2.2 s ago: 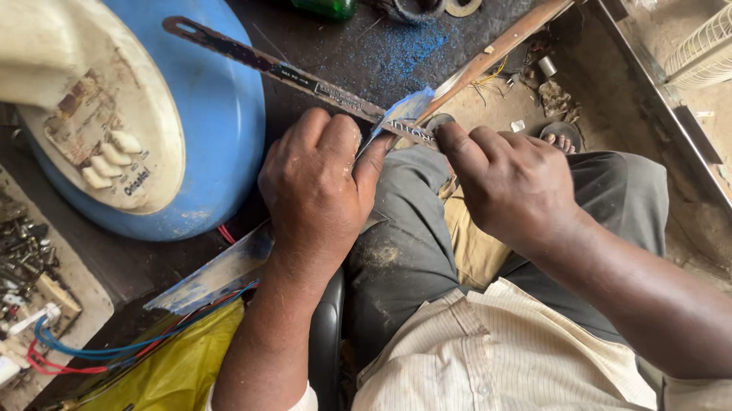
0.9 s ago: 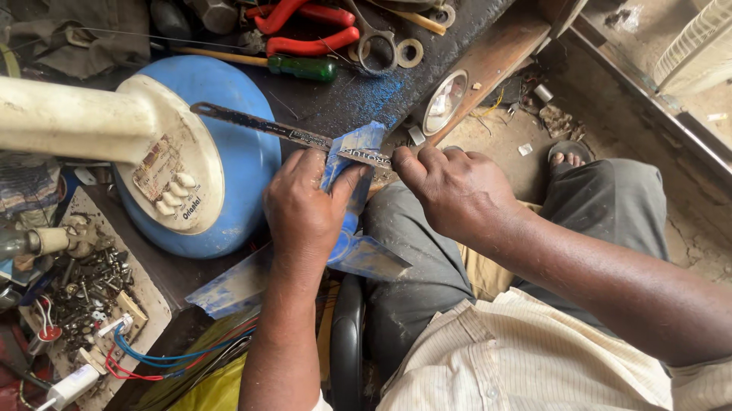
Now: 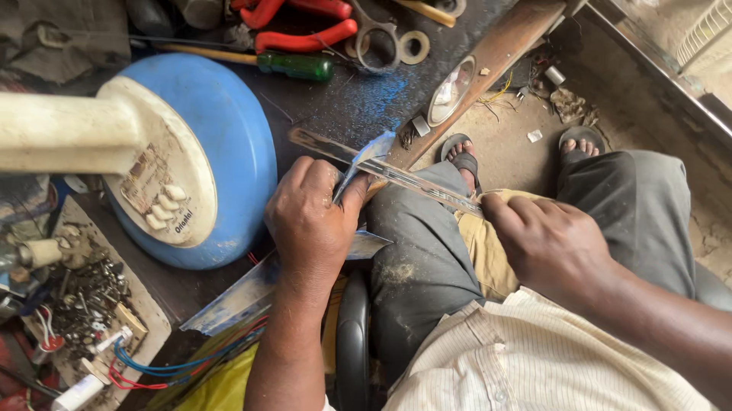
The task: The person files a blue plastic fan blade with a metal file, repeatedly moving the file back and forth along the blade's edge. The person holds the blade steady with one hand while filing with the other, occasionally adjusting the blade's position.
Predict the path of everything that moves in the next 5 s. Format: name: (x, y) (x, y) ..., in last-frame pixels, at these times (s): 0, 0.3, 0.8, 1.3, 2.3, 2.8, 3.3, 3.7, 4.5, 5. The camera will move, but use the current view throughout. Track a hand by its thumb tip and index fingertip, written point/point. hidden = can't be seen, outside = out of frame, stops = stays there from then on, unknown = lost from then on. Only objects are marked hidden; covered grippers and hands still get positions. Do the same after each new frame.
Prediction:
blue plastic fan blade: (320, 240) (318, 247) (313, 247) (313, 243) (262, 239) (234, 237) (233, 201) (253, 186) (283, 171) (278, 147)
metal hacksaw blade: (389, 172) (306, 147) (296, 140) (329, 148) hidden hidden (383, 124) (380, 100) (389, 90) (390, 80)
left hand: (364, 173)/(335, 176) (364, 175)/(338, 176) (366, 177)/(337, 171) (368, 176)/(333, 181) (356, 169)/(328, 172) (349, 156)/(324, 164) (340, 128)/(326, 136) (341, 113)/(316, 111) (362, 97)/(311, 54) (364, 91)/(311, 42)
right hand: (492, 220)/(476, 187) (449, 200)/(426, 165) (443, 193)/(422, 163) (460, 197)/(444, 166) (493, 237)/(462, 185) (481, 229)/(453, 180) (477, 215)/(453, 165) (475, 190)/(451, 144) (471, 180)/(453, 130) (473, 175)/(459, 125)

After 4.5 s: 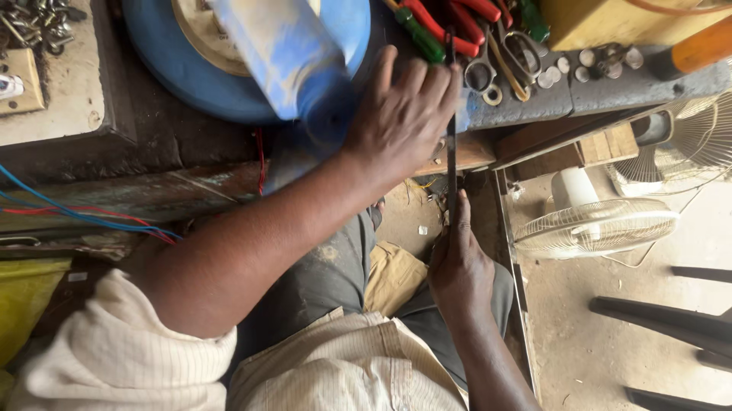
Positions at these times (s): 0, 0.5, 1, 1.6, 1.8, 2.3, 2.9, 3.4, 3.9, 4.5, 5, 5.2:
blue plastic fan blade: (324, 103) (337, 83) (336, 84) (330, 82) (339, 73) (336, 78) (337, 75) (338, 79) (340, 77) (336, 85) (331, 78) (333, 90)
metal hacksaw blade: (452, 131) (459, 126) (457, 140) (455, 115) (458, 131) (456, 112) (457, 109) (460, 107) (464, 104) (453, 139) (454, 148) (463, 106)
left hand: (438, 117)/(450, 59) (434, 115)/(457, 54) (420, 132)/(435, 85) (433, 110)/(444, 67) (438, 120)/(451, 69) (437, 110)/(451, 61) (433, 110)/(444, 69) (433, 122)/(452, 71) (434, 119)/(444, 78) (434, 109)/(444, 80) (442, 122)/(443, 82) (443, 113)/(445, 88)
right hand: (445, 234)/(470, 191) (448, 231)/(474, 192) (455, 240)/(478, 200) (449, 225)/(472, 184) (450, 234)/(475, 190) (446, 193)/(473, 153) (445, 196)/(470, 157) (437, 200)/(464, 163) (443, 203)/(469, 166) (444, 225)/(465, 187) (443, 230)/(466, 189) (450, 216)/(473, 175)

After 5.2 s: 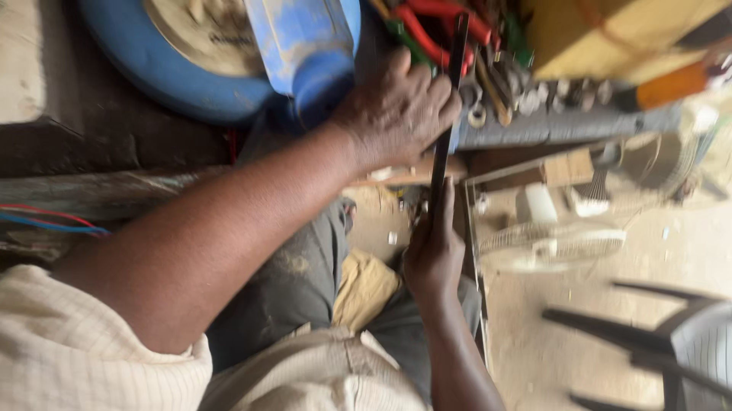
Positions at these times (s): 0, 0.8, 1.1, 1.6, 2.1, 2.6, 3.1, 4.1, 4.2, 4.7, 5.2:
metal hacksaw blade: (450, 116) (442, 174) (458, 72) (463, 81) (462, 91) (458, 91) (468, 105) (480, 100) (463, 128) (449, 143) (465, 100)
left hand: (431, 121)/(436, 97) (437, 155)/(432, 97) (420, 135)/(438, 91) (425, 128)/(438, 92) (416, 152)/(439, 89) (417, 160)/(437, 88) (435, 165)/(432, 92) (419, 164)/(434, 95) (418, 168)/(433, 97) (408, 176)/(427, 100) (415, 173)/(428, 100)
right hand: (429, 225)/(455, 187) (427, 249)/(453, 211) (433, 186)/(462, 149) (431, 191)/(464, 155) (430, 197)/(462, 164) (426, 196)/(457, 164) (427, 198)/(459, 171) (420, 199)/(455, 176) (416, 214)/(449, 190) (411, 221)/(443, 197) (421, 202)/(457, 173)

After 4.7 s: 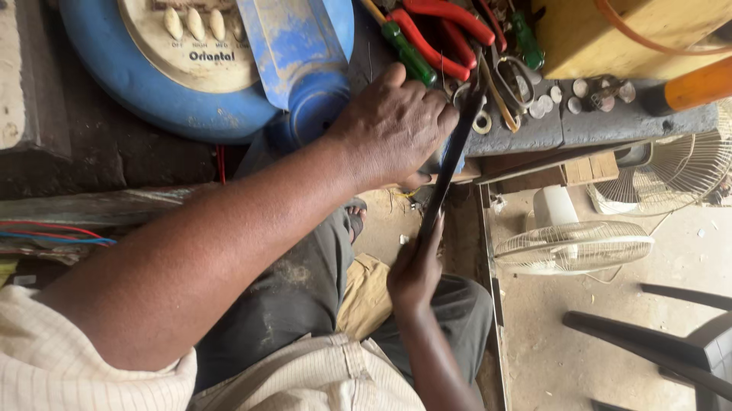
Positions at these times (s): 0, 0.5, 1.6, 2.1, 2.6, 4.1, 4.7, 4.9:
blue plastic fan blade: (319, 103) (320, 103) (318, 105) (317, 104) (318, 113) (324, 111) (327, 121) (319, 111)
metal hacksaw blade: (454, 154) (469, 110) (459, 135) (458, 129) (460, 137) (467, 100) (462, 124) (458, 129)
right hand: (417, 234)/(448, 209) (426, 214)/(462, 185) (422, 238)/(455, 206) (425, 234)/(457, 203) (427, 228)/(460, 198) (434, 213)/(468, 177) (434, 235)/(465, 197) (430, 243)/(460, 207)

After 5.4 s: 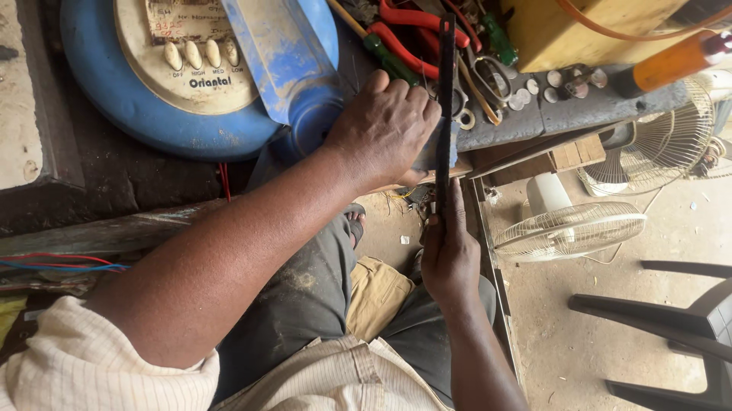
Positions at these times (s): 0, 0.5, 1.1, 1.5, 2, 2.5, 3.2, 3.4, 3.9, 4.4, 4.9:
blue plastic fan blade: (316, 114) (307, 105) (269, 121) (269, 213) (289, 286) (291, 287) (274, 278) (278, 283) (272, 280) (270, 277) (292, 348)
metal hacksaw blade: (445, 116) (454, 80) (460, 4) (448, 84) stops
small blue plastic offcut: hidden hidden hidden hidden (428, 312) (433, 333) (425, 316) (428, 313) (425, 304) (415, 320) outside
left hand: (423, 186)/(411, 116) (422, 158)/(420, 82) (451, 206)/(415, 109) (449, 323)/(424, 214) (429, 400)/(419, 306) (404, 394)/(397, 308) (395, 368)/(390, 284) (403, 364)/(393, 285) (399, 350)/(390, 276) (388, 369)/(390, 283) (337, 410)/outside
right hand: (437, 220)/(459, 182) (465, 198)/(487, 153) (473, 114)/(518, 61) (492, 253)/(494, 196) (444, 346)/(433, 281) (444, 350)/(440, 321) (432, 333)/(431, 315) (433, 332)/(438, 313) (426, 320)/(432, 306) (419, 337)/(425, 317) outside

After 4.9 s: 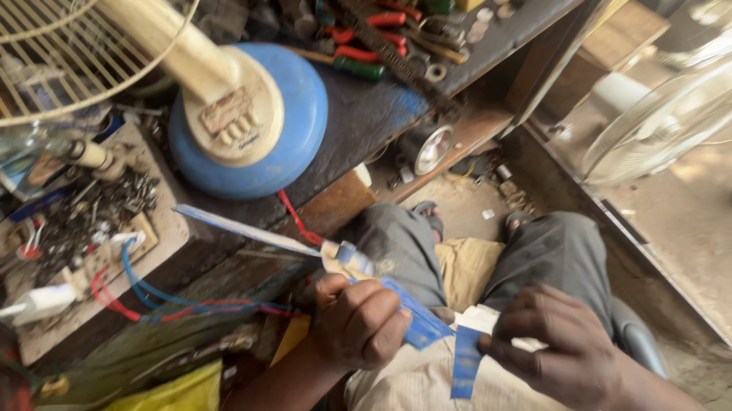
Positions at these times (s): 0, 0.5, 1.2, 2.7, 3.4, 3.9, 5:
blue plastic fan blade: (349, 272) (361, 269) (348, 258) (321, 277) (317, 278) (308, 276) (362, 227)
small blue plastic offcut: (467, 361) (444, 371) (468, 359) (531, 320) (457, 311) hidden (291, 115)
left hand: (405, 310)/(404, 312) (404, 316)/(403, 325) (429, 325)/(422, 323) (425, 313)/(384, 269) (429, 306)/(390, 266) (428, 306)/(389, 260) (479, 195)/(389, 156)
right hand: (484, 349)/(482, 343) (467, 378)/(472, 366) (463, 368)/(452, 343) (502, 320)/(502, 304) (449, 308)/(441, 276) (424, 169)/(422, 136) (458, 297)/(459, 273)

